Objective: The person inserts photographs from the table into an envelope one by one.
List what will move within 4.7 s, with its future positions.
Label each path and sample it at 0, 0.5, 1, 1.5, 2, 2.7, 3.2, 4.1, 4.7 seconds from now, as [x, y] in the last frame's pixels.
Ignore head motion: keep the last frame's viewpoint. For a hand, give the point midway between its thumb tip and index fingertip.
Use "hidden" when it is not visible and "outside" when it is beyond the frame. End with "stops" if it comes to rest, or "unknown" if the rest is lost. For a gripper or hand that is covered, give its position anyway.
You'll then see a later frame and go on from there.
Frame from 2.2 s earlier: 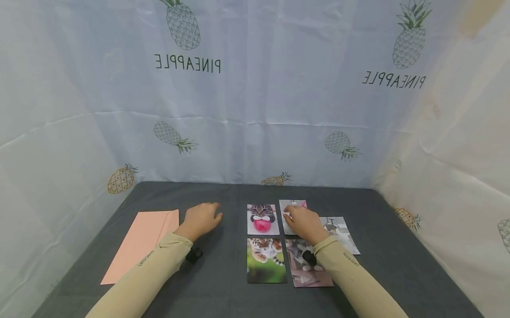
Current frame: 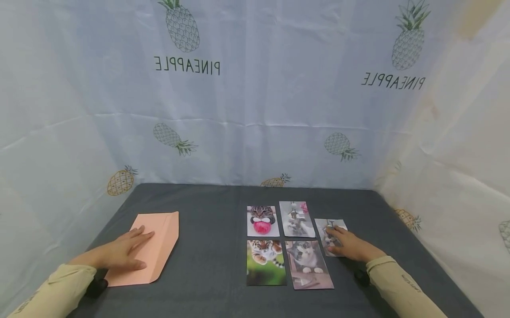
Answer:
peach paper envelope: [148, 249] [149, 248] [160, 248] [185, 246] [205, 246] [217, 242] stops
left hand: [145, 253] [146, 253] [157, 252] [183, 251] [205, 251] [221, 248] stops

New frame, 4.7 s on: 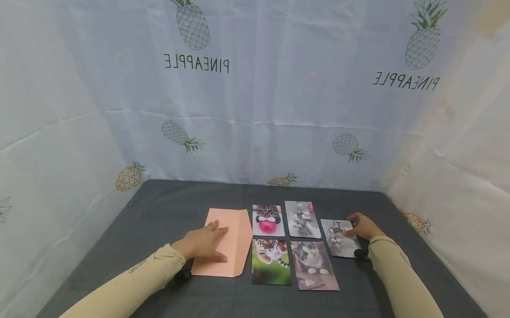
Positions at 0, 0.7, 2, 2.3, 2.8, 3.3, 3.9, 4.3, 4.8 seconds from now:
pale gray kitten photo: [341, 238] [346, 235] [294, 224] [278, 229] [260, 232] [256, 233] [252, 234] stops
right hand: [349, 230] [355, 221] [305, 207] [287, 212] [269, 216] [263, 216] [259, 217] stops

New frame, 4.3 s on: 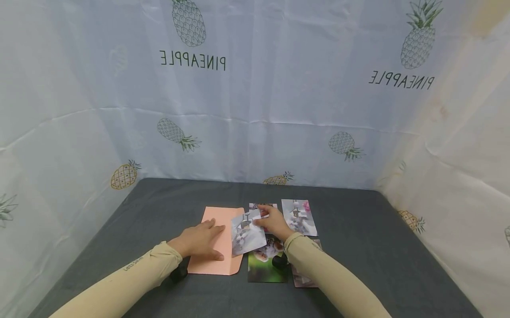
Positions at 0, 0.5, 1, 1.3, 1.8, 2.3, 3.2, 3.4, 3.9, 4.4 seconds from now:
pale gray kitten photo: [248, 232] [246, 234] [245, 236] [245, 236] [243, 236] [243, 236] [240, 237] [238, 238] stops
right hand: [255, 216] [252, 217] [253, 219] [255, 228] [255, 232] [254, 232] [247, 235] [244, 236] [243, 237] [239, 238]

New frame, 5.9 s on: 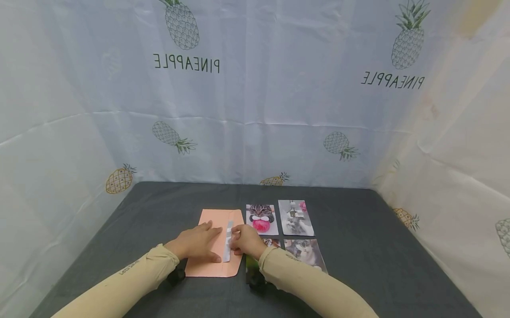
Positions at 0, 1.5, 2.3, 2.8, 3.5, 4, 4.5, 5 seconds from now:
mauve photo of a gray and white cat: [306, 254] [306, 254] [306, 254] [306, 254] [306, 254] [307, 262] stops
right hand: [228, 243] [228, 242] [275, 232] [313, 237] [319, 248] [318, 252] [318, 252] [319, 245]

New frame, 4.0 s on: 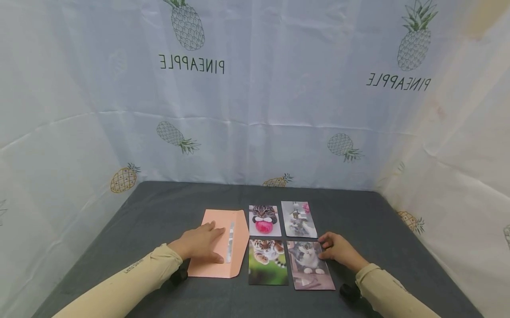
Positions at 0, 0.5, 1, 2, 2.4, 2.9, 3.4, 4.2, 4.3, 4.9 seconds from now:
mauve photo of a gray and white cat: [311, 264] [311, 266] [312, 264] [295, 232] [275, 231] [258, 235] [253, 236] [250, 238] stops
right hand: [321, 253] [321, 253] [322, 247] [308, 216] [288, 215] [270, 220] [263, 221] [259, 220] [257, 221] [253, 221]

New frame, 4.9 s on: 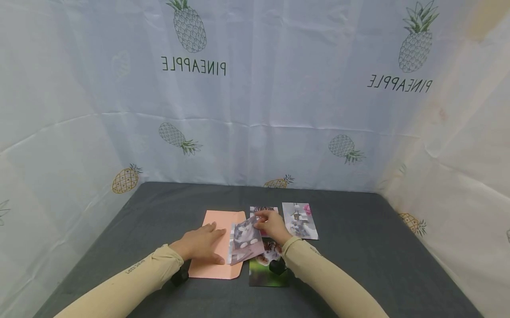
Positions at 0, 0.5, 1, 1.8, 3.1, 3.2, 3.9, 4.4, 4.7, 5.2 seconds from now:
mauve photo of a gray and white cat: [247, 240] [246, 240] [245, 241] [242, 241] [239, 242] stops
right hand: [254, 222] [256, 228] [257, 235] [250, 237] [243, 239] [243, 239] [239, 239] stops

